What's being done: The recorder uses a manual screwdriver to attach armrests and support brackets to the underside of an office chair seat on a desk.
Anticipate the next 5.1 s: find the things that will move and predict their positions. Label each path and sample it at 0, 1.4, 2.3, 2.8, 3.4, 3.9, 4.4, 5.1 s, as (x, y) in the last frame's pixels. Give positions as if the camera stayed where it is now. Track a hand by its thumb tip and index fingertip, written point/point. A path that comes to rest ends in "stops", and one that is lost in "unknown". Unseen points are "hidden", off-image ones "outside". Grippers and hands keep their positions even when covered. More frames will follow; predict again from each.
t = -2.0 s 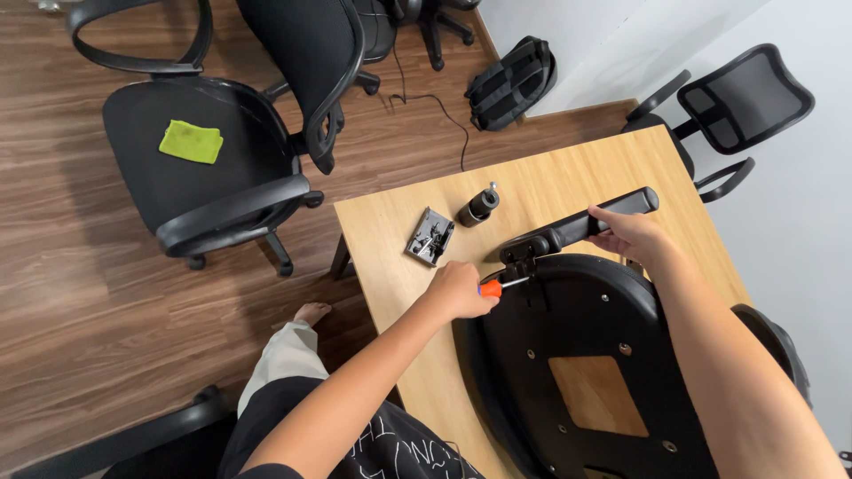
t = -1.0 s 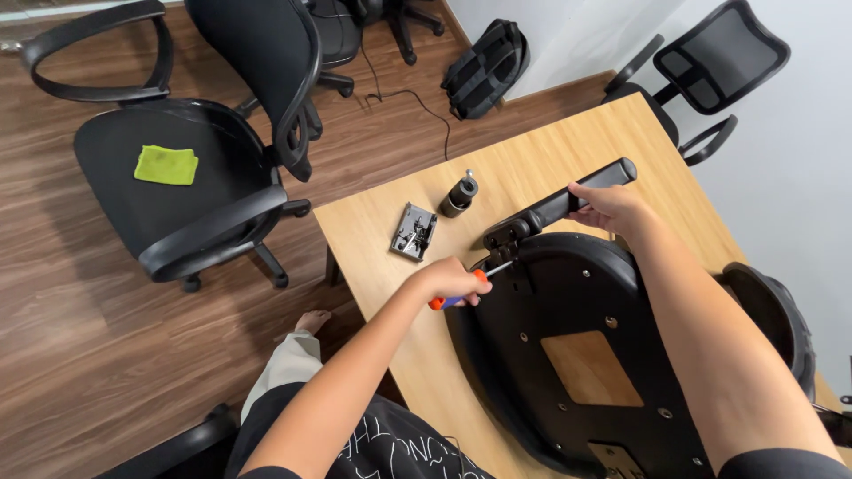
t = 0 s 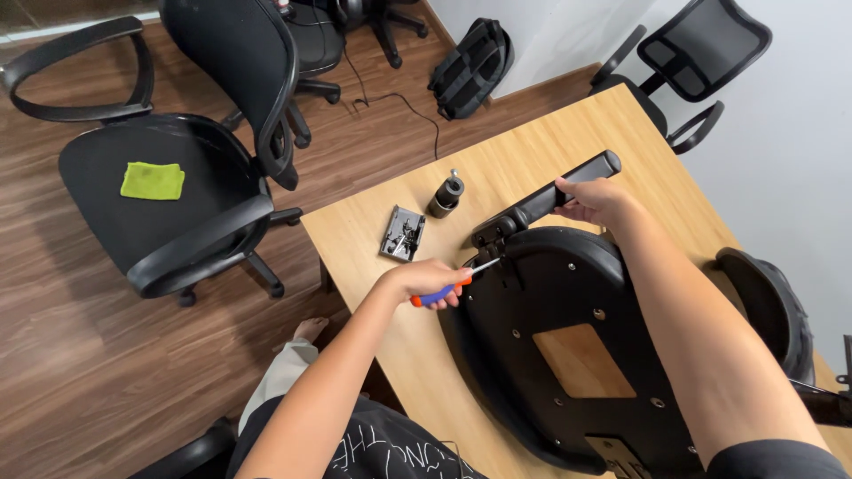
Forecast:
orange and blue screwdriver: (457, 282) (458, 285) (380, 223) (392, 219) (385, 231) (387, 231) (389, 230) hidden
left hand: (471, 271)/(456, 295) (472, 272)/(467, 293) (394, 232)/(382, 223) (398, 222)/(389, 219) (391, 237)/(386, 235) (392, 241)/(387, 236) (394, 238)/(389, 231) (385, 236)/(387, 232)

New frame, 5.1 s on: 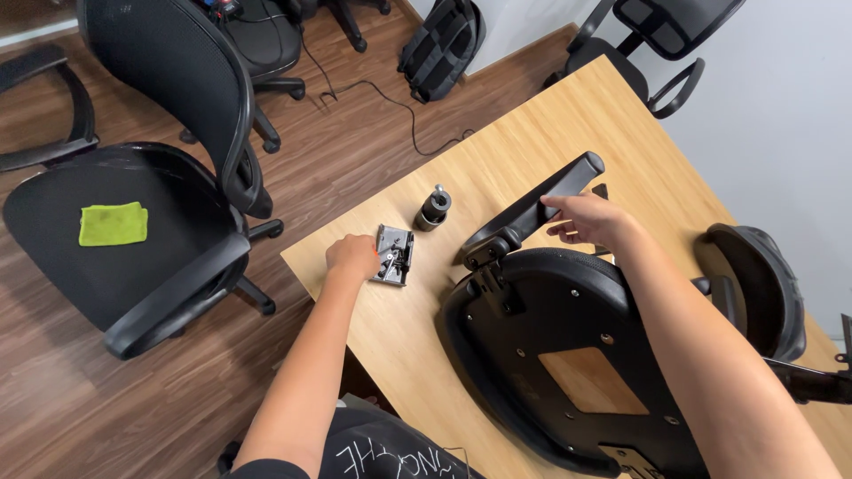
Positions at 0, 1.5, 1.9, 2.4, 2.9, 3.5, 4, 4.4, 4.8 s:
left hand: (371, 257)/(372, 251) (393, 254)/(388, 246) (407, 254)/(392, 246) (392, 243)/(387, 250) (390, 230)/(394, 235) (393, 248)/(385, 241) (387, 262)/(389, 254) (389, 262)/(390, 253) (411, 260)/(407, 263)

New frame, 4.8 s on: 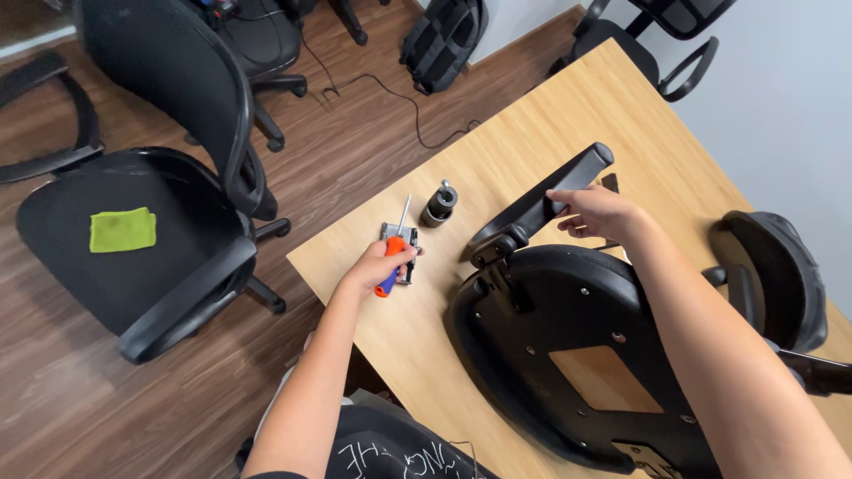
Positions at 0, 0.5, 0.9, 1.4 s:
orange and blue screwdriver: (395, 246) (401, 254) (444, 279) (473, 284)
small dark screw: (419, 250) (427, 261) (470, 292) hidden
left hand: (414, 254)/(411, 256) (420, 260)/(418, 260) (466, 291)/(466, 284) (496, 291)/(489, 284)

